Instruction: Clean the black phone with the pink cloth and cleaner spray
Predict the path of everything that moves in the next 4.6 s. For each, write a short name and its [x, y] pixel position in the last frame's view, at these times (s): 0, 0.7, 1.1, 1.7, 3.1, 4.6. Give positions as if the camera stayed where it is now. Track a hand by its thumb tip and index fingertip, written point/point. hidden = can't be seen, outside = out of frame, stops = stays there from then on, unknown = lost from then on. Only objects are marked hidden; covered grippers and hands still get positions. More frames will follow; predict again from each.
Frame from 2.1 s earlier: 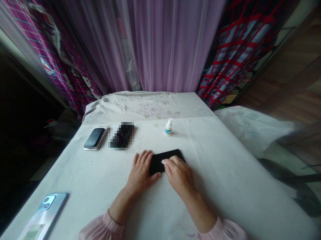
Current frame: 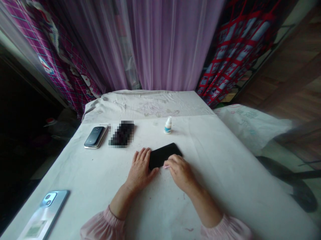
pink cloth: [167, 167] [169, 164] [191, 153] [186, 165] [186, 161] [184, 154]
left hand: [157, 167]/[153, 150] [157, 167]/[153, 150] [156, 170]/[155, 151] [163, 168]/[160, 151] stops
right hand: [169, 164]/[165, 167] [173, 161]/[168, 163] [189, 151]/[184, 150] [186, 163]/[181, 163] [185, 159]/[180, 159] [182, 149]/[180, 151]

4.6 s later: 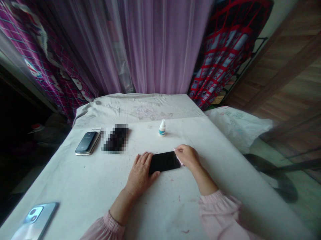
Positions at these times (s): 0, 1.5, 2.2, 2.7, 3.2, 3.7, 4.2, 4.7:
pink cloth: [179, 156] [177, 152] [164, 153] [157, 154] [160, 153] [172, 154] [169, 156] [163, 163]
left hand: [159, 171]/[154, 154] [152, 173]/[146, 155] [151, 172]/[147, 154] [152, 173]/[148, 154] [153, 173]/[148, 155] [153, 172]/[149, 154] [154, 174]/[149, 155] [154, 177]/[149, 156]
right hand: [176, 151]/[175, 153] [175, 150]/[172, 151] [164, 151]/[163, 154] [158, 153]/[156, 156] [161, 153]/[159, 156] [171, 153]/[169, 156] [169, 156]/[166, 157] [165, 162]/[161, 164]

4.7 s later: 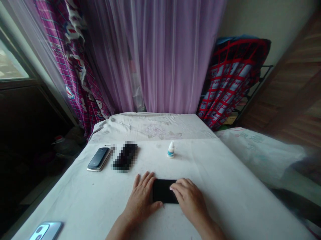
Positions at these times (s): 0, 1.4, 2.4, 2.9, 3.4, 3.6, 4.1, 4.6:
black smartphone: [169, 191] [172, 191] [169, 184] [170, 184] stops
pink cloth: [172, 189] [183, 194] [179, 179] [177, 184] [182, 195] [177, 182] [178, 189] [179, 193]
left hand: [162, 205]/[157, 178] [163, 204]/[157, 178] [170, 209]/[163, 184] [170, 209]/[166, 185] [169, 207]/[167, 185] [171, 205]/[167, 186] [170, 206]/[169, 185] [170, 207]/[169, 186]
right hand: [175, 188]/[170, 190] [182, 193]/[178, 195] [181, 179]/[176, 178] [178, 183]/[173, 184] [181, 192]/[175, 192] [178, 181]/[173, 182] [178, 186]/[173, 187] [178, 190]/[173, 190]

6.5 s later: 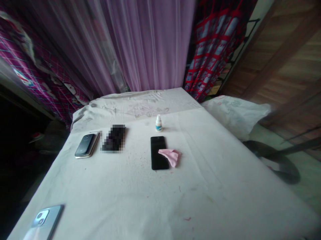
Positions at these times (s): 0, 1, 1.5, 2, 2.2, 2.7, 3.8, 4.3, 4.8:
black smartphone: [160, 153] [160, 153] [160, 153] [160, 153] [160, 155] [160, 156] [162, 157] [161, 157] [160, 161]
pink cloth: [171, 157] [171, 157] [171, 157] [171, 157] [163, 154] [162, 141] [164, 143] [167, 146] [167, 144]

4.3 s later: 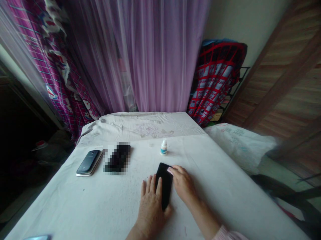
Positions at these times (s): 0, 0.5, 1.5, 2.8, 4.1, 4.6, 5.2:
black smartphone: [164, 184] [162, 189] [164, 189] [163, 189] [167, 188] [170, 186] [170, 187]
pink cloth: [171, 171] [170, 168] [173, 169] [160, 178] [167, 176] [155, 186] [153, 183]
left hand: [167, 204]/[161, 179] [166, 212]/[153, 184] [159, 204]/[154, 182] [151, 201]/[147, 181] [154, 203]/[149, 181] stops
right hand: [175, 173]/[166, 169] [174, 169]/[166, 166] [176, 171]/[170, 168] [163, 180]/[157, 178] [169, 179]/[162, 177] [156, 189]/[149, 188] [153, 186]/[147, 188]

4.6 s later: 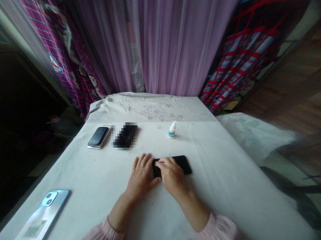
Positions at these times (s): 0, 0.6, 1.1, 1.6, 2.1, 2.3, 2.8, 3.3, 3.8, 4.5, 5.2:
black smartphone: [172, 166] [171, 167] [172, 167] [170, 167] [169, 167] [170, 166] [165, 162] [170, 163] stops
pink cloth: [158, 164] [156, 162] [162, 170] [172, 156] [165, 155] [182, 153] [182, 156] [172, 152] [163, 152] [172, 156] [185, 162]
left hand: [159, 178]/[155, 159] [158, 178]/[154, 159] [159, 179]/[154, 159] [159, 179]/[155, 159] [159, 180]/[155, 160] [159, 180]/[155, 160] [162, 178]/[151, 162] [178, 199]/[174, 180] [166, 169]/[160, 149] [168, 173]/[158, 155] [167, 172]/[157, 155]
right hand: [160, 167]/[154, 165] [158, 164]/[152, 164] [165, 169]/[157, 169] [175, 157]/[169, 158] [167, 157]/[164, 159] [184, 154]/[178, 154] [185, 157]/[177, 154] [173, 151]/[168, 152] [165, 151]/[162, 152] [174, 155]/[171, 157] [188, 164]/[183, 159]

